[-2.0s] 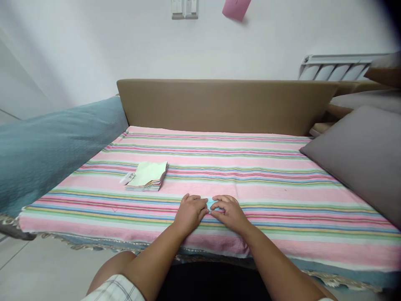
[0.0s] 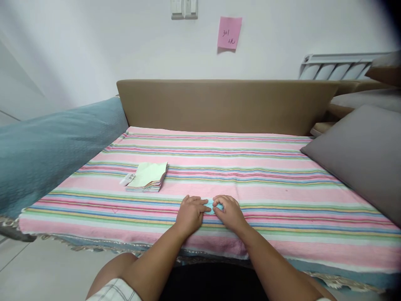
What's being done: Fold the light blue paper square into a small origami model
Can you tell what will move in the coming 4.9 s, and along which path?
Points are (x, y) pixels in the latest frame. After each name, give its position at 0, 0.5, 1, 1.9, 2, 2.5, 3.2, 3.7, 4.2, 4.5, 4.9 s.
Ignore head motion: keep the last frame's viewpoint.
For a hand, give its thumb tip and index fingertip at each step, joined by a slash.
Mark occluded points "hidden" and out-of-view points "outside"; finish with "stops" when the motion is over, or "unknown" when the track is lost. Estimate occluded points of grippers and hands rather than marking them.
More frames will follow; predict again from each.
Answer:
left hand: (202, 211)/(212, 211) (201, 212)/(212, 211) (201, 212)/(211, 213) (209, 225)/(208, 216) (209, 225)/(208, 216) unknown
right hand: (217, 208)/(214, 207) (218, 208)/(213, 203) (217, 208)/(208, 202) (217, 207)/(208, 203) (215, 206)/(209, 203) (214, 209)/(210, 203) (221, 208)/(214, 203) (216, 209)/(210, 206) (214, 205)/(209, 203) (215, 200)/(210, 197) (216, 200)/(213, 200)

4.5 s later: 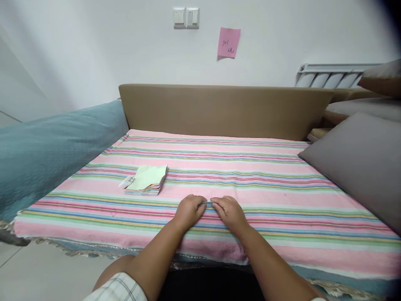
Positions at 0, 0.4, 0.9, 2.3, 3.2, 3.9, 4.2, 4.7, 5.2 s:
left hand: (204, 205)/(208, 203) (204, 208)/(208, 207) (204, 209)/(204, 199) (206, 212)/(208, 215) (209, 217)/(208, 217) (208, 214)/(207, 216) (206, 212)/(205, 215) (205, 211)/(205, 215) (203, 211)/(208, 212)
right hand: (214, 204)/(209, 200) (214, 204)/(212, 203) (212, 203)/(212, 207) (212, 203)/(213, 207) (213, 218)/(212, 214) (213, 215)/(213, 217) (214, 214)/(213, 217) (214, 211)/(215, 216) (214, 211)/(214, 212)

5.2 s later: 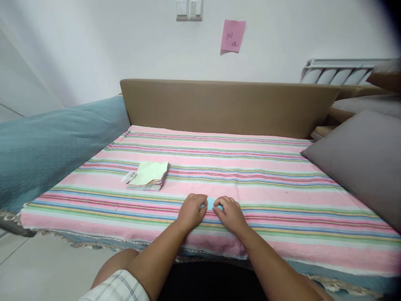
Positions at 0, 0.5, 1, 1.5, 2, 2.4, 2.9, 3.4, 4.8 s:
left hand: (204, 207)/(209, 207) (204, 207)/(212, 208) (204, 207)/(212, 207) (202, 206)/(210, 207) (203, 208)/(211, 208) (203, 212)/(211, 210) (201, 213)/(207, 210) (203, 218)/(213, 209) (204, 212)/(212, 205)

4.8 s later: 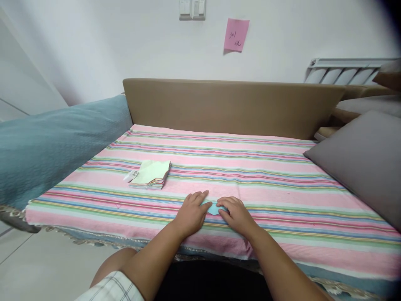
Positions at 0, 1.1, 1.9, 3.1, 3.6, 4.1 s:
left hand: (206, 211)/(213, 205) (212, 213)/(210, 214) (211, 210)/(210, 214) (207, 211)/(215, 212) (207, 214)/(213, 212) (196, 212)/(204, 212)

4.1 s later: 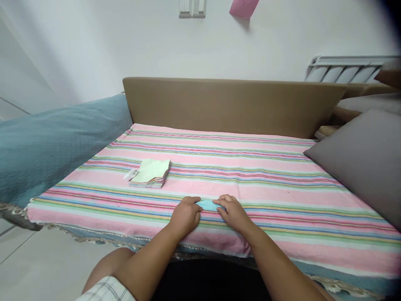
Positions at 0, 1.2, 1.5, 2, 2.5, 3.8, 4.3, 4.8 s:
left hand: (196, 210)/(203, 210) (214, 225)/(217, 209) (214, 225)/(217, 209) unknown
right hand: (219, 208)/(212, 201) (223, 208)/(214, 199) (227, 213)/(216, 209) (232, 213)/(222, 212) (220, 223)/(214, 207) (218, 214)/(214, 212) stops

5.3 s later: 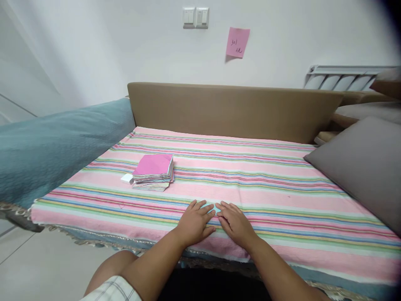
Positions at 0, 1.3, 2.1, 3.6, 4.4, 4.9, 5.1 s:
left hand: (215, 231)/(218, 213) (215, 232)/(218, 213) (214, 231)/(214, 216) (215, 218)/(220, 215) (214, 219)/(219, 216) (214, 219)/(219, 215) (212, 216)/(215, 215)
right hand: (220, 218)/(216, 216) (220, 218)/(215, 217) (220, 218)/(216, 217) (222, 217)/(216, 216) (229, 211)/(224, 210) (219, 212)/(214, 205) (219, 212)/(214, 205)

